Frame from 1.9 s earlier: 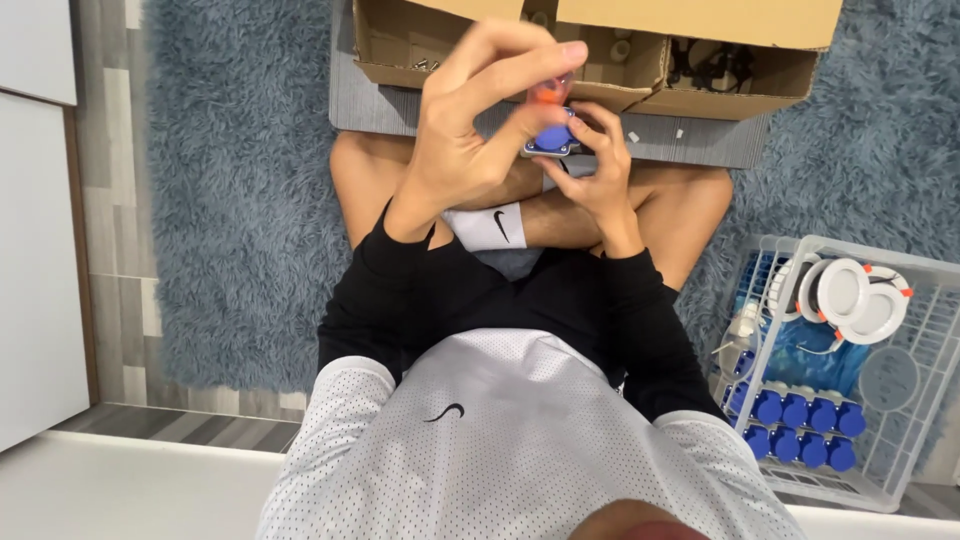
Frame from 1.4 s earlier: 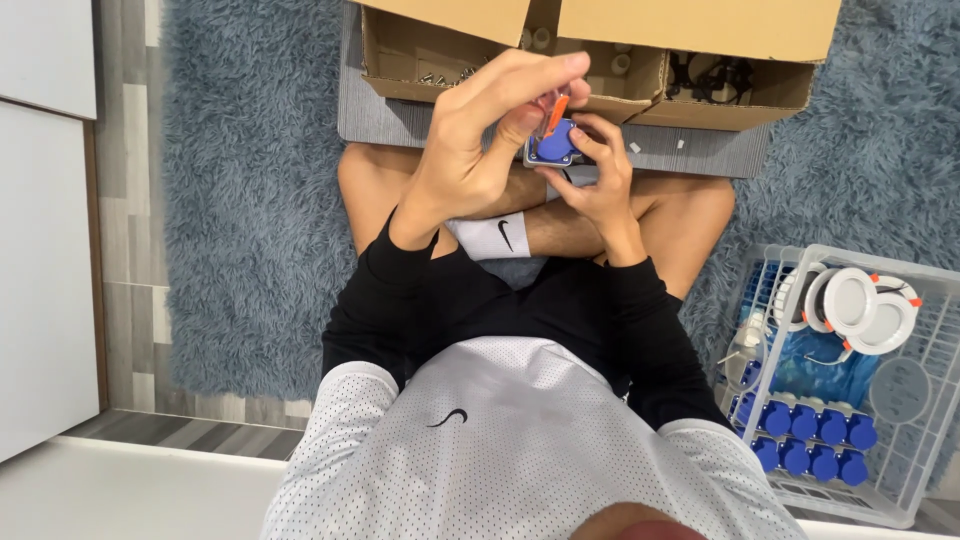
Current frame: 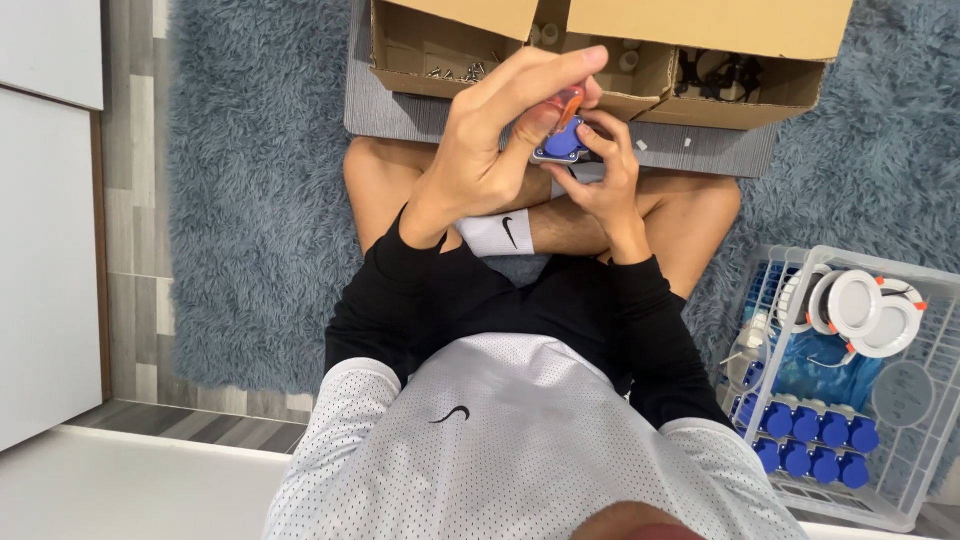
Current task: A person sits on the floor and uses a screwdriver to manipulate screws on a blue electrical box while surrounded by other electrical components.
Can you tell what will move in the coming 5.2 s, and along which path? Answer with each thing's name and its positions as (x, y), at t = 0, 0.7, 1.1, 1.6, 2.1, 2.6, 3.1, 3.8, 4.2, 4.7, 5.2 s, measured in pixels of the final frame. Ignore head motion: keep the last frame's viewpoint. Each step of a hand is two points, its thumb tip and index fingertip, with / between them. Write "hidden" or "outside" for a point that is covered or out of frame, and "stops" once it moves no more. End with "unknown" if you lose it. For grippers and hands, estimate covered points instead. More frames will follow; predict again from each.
orange-handled screwdriver: (567, 111) (569, 116) (573, 122) (361, 58) (409, 34) (362, 99) (426, 195) (438, 198) (415, 185) (439, 132) (479, 94)
small metal screw: hidden hidden hidden hidden hidden (494, 75) (548, 212) (544, 218) (522, 194) (513, 152) hidden
left hand: (569, 112)/(597, 61) (570, 131)/(590, 75) (561, 147)/(585, 82) (399, 62)/(298, 33) (433, 42)/outside (366, 100)/(242, 88) (418, 193)/(310, 156) (428, 196)/(333, 156) (415, 187)/(313, 149) (436, 133)/(365, 108) (542, 97)/(517, 70)
right hand: (546, 162)/(578, 127) (547, 164)/(577, 129) (553, 165)/(578, 133) (550, 170)/(584, 141) (550, 171)/(583, 140) (562, 175)/(596, 131) (556, 215)/(554, 192) (542, 223)/(548, 220) (536, 218)/(545, 195) (543, 178)/(549, 178) (544, 170)/(552, 180)

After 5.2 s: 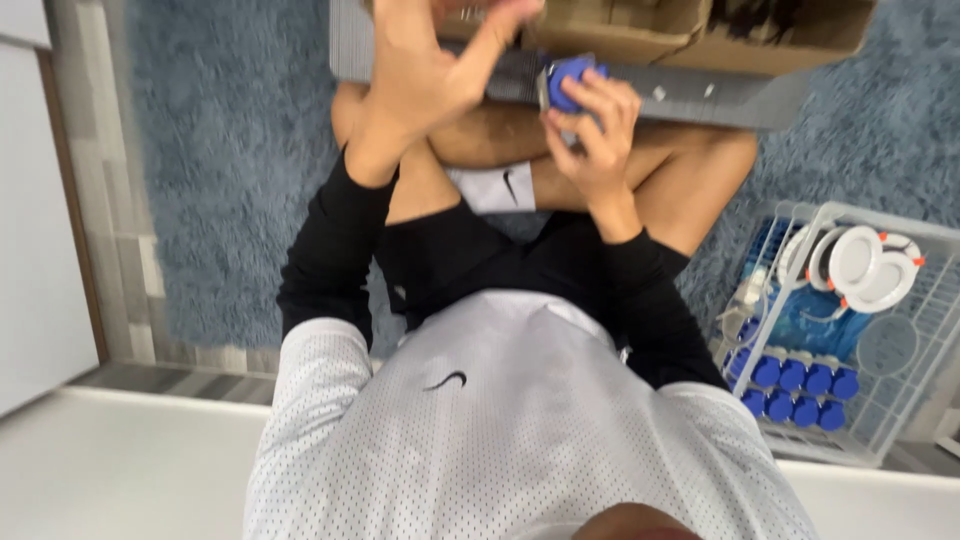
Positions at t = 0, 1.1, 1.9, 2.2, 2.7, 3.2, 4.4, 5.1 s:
orange-handled screwdriver: (473, 9) outside outside outside outside stops
left hand: (550, 13)/outside outside outside outside outside outside (621, 12)/outside (613, 0)/outside

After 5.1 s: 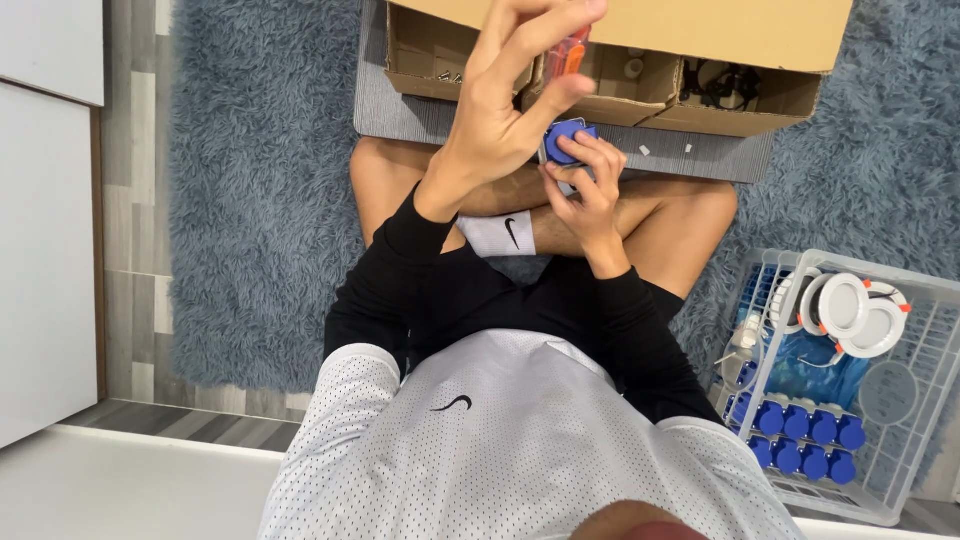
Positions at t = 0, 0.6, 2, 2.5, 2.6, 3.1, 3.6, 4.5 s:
orange-handled screwdriver: (567, 60) (571, 72) (587, 66) (579, 110) (569, 133) hidden hidden hidden
white electrical box with blue lid: (566, 143) (568, 143) (568, 141) (573, 136) (574, 135) (575, 134) (576, 129) (592, 133)
left hand: (592, 79)/(596, 14) (574, 61)/(595, 11) (583, 47)/(603, 20) (578, 72)/(583, 82) (576, 99)/(581, 107) (547, 133)/(551, 137) (408, 169)/(414, 170) (592, 99)/(593, 100)
right hand: (544, 164)/(552, 176) (543, 165)/(552, 175) (547, 164)/(556, 172) (553, 155)/(563, 169) (554, 155)/(562, 168) (555, 149)/(562, 160) (556, 148)/(566, 161) (572, 157)/(582, 166)

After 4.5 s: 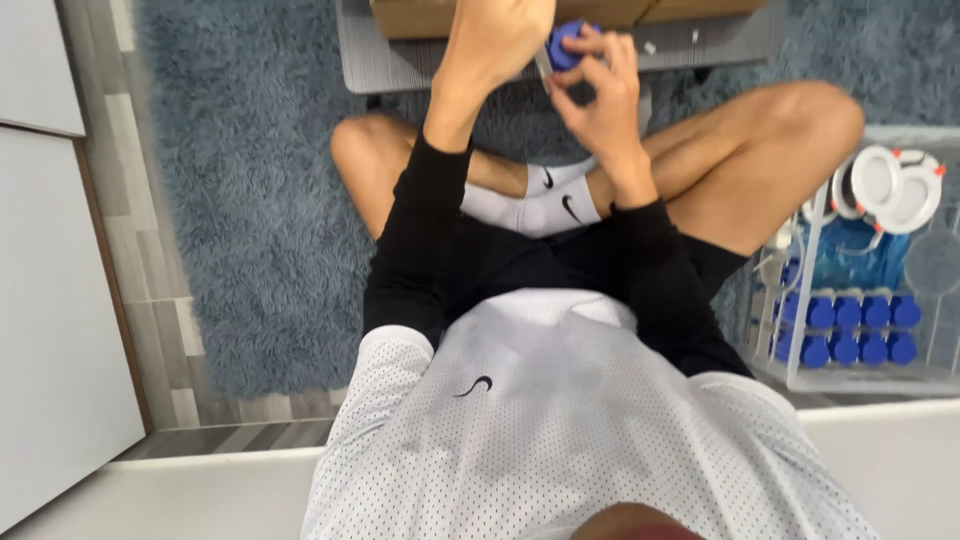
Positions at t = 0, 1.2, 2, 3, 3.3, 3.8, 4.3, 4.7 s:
orange-handled screwdriver: hidden outside (556, 193) (535, 177) stops
white electrical box with blue lid: (567, 48) (583, 70) (579, 79) (566, 162) (578, 176) (573, 174) stops
left hand: outside (598, 8)/outside (538, 193)/(554, 204) (539, 165)/(548, 127) (554, 192)/(560, 138) (566, 213)/(566, 150) (550, 182)/(560, 152) (566, 208)/(572, 157)
right hand: (551, 80)/(563, 87) (560, 100)/(591, 118) (558, 103)/(608, 42) (568, 192)/(585, 143) (573, 197)/(580, 138) (574, 204)/(589, 119) (567, 209)/(571, 158) (591, 172)/(573, 141)

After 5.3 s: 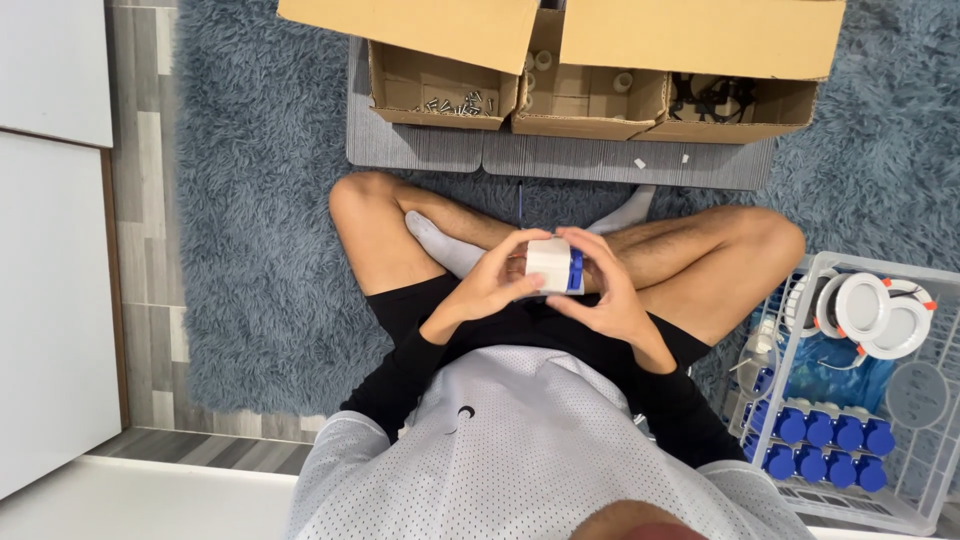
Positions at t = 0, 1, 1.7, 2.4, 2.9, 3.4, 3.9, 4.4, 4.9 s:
white electrical box with blue lid: (554, 266) (556, 267) (557, 273) (556, 263) (560, 264) (555, 269) (579, 261) (597, 247) (594, 276)
left hand: (543, 280)/(549, 230) (552, 297)/(555, 242) (536, 271)/(552, 242) (536, 271)/(546, 231) (551, 297)/(557, 244) (534, 267)/(547, 235) (570, 300)/(565, 238) (578, 279)/(574, 226) (572, 289)/(581, 245)
right hand: (547, 303)/(563, 234) (575, 265)/(561, 234) (557, 296)/(556, 265) (560, 289)/(568, 236) (588, 261)/(572, 233) (559, 296)/(566, 243) (585, 273)/(587, 231) (626, 251)/(615, 223) (597, 307)/(611, 261)

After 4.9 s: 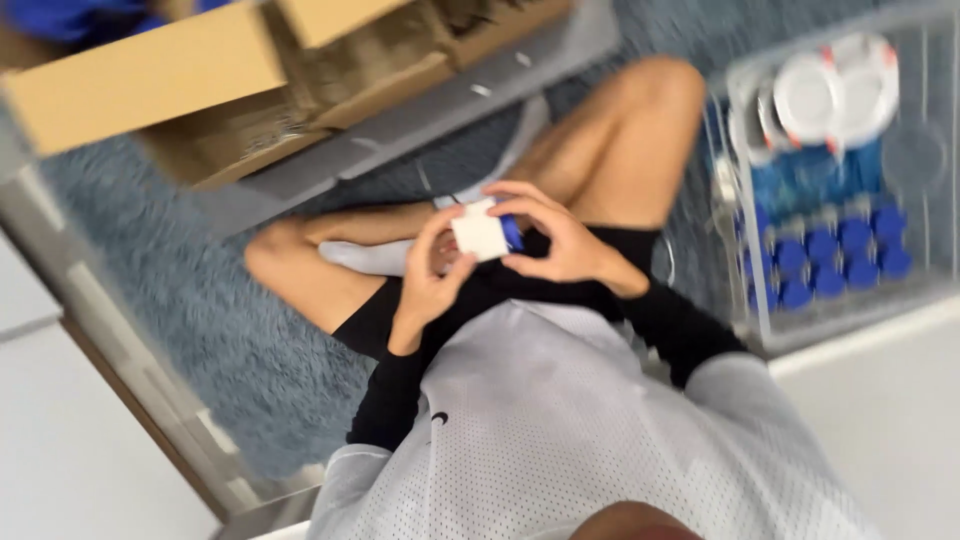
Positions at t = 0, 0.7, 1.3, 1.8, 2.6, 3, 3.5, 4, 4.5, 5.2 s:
white electrical box with blue lid: (486, 233) (521, 207) (782, 195) (754, 213) (718, 227) (718, 227) (718, 227) (718, 227) hidden hidden
blue socket insert with black back: hidden hidden hidden hidden hidden hidden hidden hidden (362, 214) (388, 168)
left hand: (475, 254)/(459, 208) (468, 259)/(443, 214) (448, 245)/(441, 222) (449, 246)/(443, 225) unknown
right hand: (502, 263)/(489, 212) (532, 231)/(528, 184) (766, 205)/(783, 170) (752, 199)/(748, 176) (590, 76)/(595, 57) (577, 73)/(586, 65) (582, 67)/(589, 63) (610, 34)/(610, 35) (456, 50)/(480, 62) (458, 24)/(508, 32)

